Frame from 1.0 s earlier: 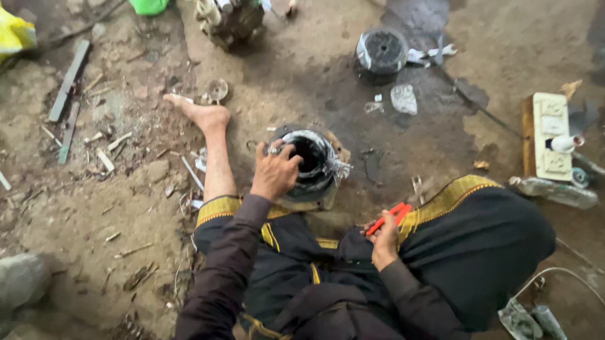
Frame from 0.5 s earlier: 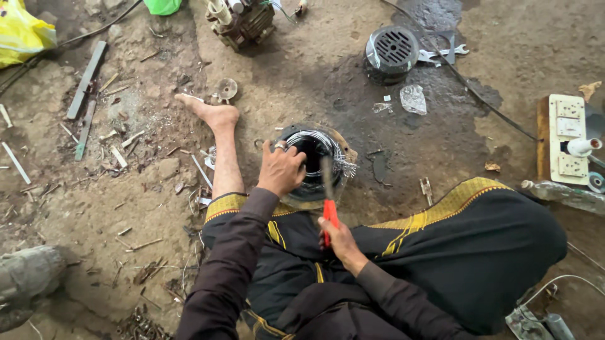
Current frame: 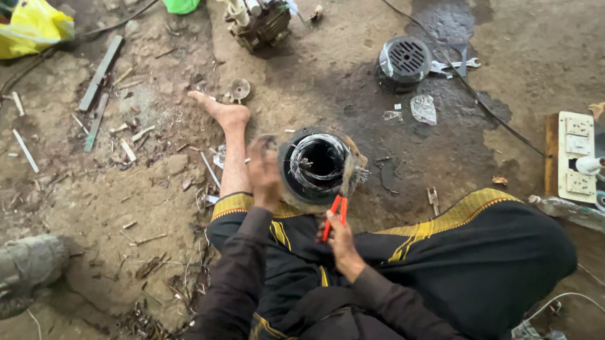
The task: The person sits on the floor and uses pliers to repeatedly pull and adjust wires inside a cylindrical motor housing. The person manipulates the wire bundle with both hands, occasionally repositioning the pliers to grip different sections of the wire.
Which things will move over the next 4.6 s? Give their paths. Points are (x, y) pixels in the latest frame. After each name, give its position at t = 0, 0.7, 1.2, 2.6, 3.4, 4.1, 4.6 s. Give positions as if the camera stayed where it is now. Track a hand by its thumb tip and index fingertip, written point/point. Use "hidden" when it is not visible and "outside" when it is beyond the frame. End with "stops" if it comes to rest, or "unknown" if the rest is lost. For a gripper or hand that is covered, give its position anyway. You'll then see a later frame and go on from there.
red-handled pliers: (341, 196) (303, 193) (345, 185) (339, 206) (339, 203) (337, 202) (356, 202)
coiled silver wire bundle: (327, 161) (327, 161) (327, 161) (337, 153) (343, 154) (343, 156) (336, 159)
left hand: (270, 150)/(269, 136) (245, 191)/(248, 187) (251, 186)/(252, 181) (322, 159)/(318, 161) (329, 162)/(325, 164) (325, 165)/(320, 160) (309, 161)/(311, 144)
right hand: (332, 212)/(327, 220) (295, 219)/(303, 219) (325, 203)/(328, 208) (338, 224)/(325, 235) (331, 209)/(330, 224) (330, 216)/(332, 220) (337, 224)/(341, 228)

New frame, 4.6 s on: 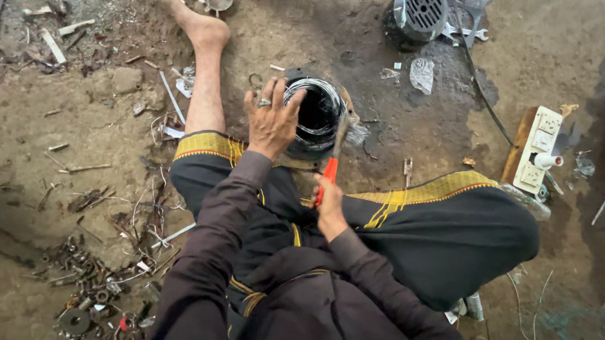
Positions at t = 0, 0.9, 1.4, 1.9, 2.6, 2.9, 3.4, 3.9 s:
red-handled pliers: (333, 161) (323, 183) (325, 167) (313, 159) (313, 158) (309, 155) (329, 155) (330, 171)
left hand: (295, 108)/(302, 89) (310, 120)/(304, 119) (308, 116)/(304, 115) (309, 117)/(307, 116) (309, 116)/(307, 114) (308, 116)/(305, 115) (300, 107)/(304, 94) (298, 116)/(296, 107)
right hand: (310, 180)/(312, 185) (317, 206)/(312, 213) (327, 174)/(310, 199) (301, 170)/(299, 174) (305, 164)/(298, 176) (299, 163)/(295, 174) (314, 162)/(315, 173) (318, 188)/(321, 188)

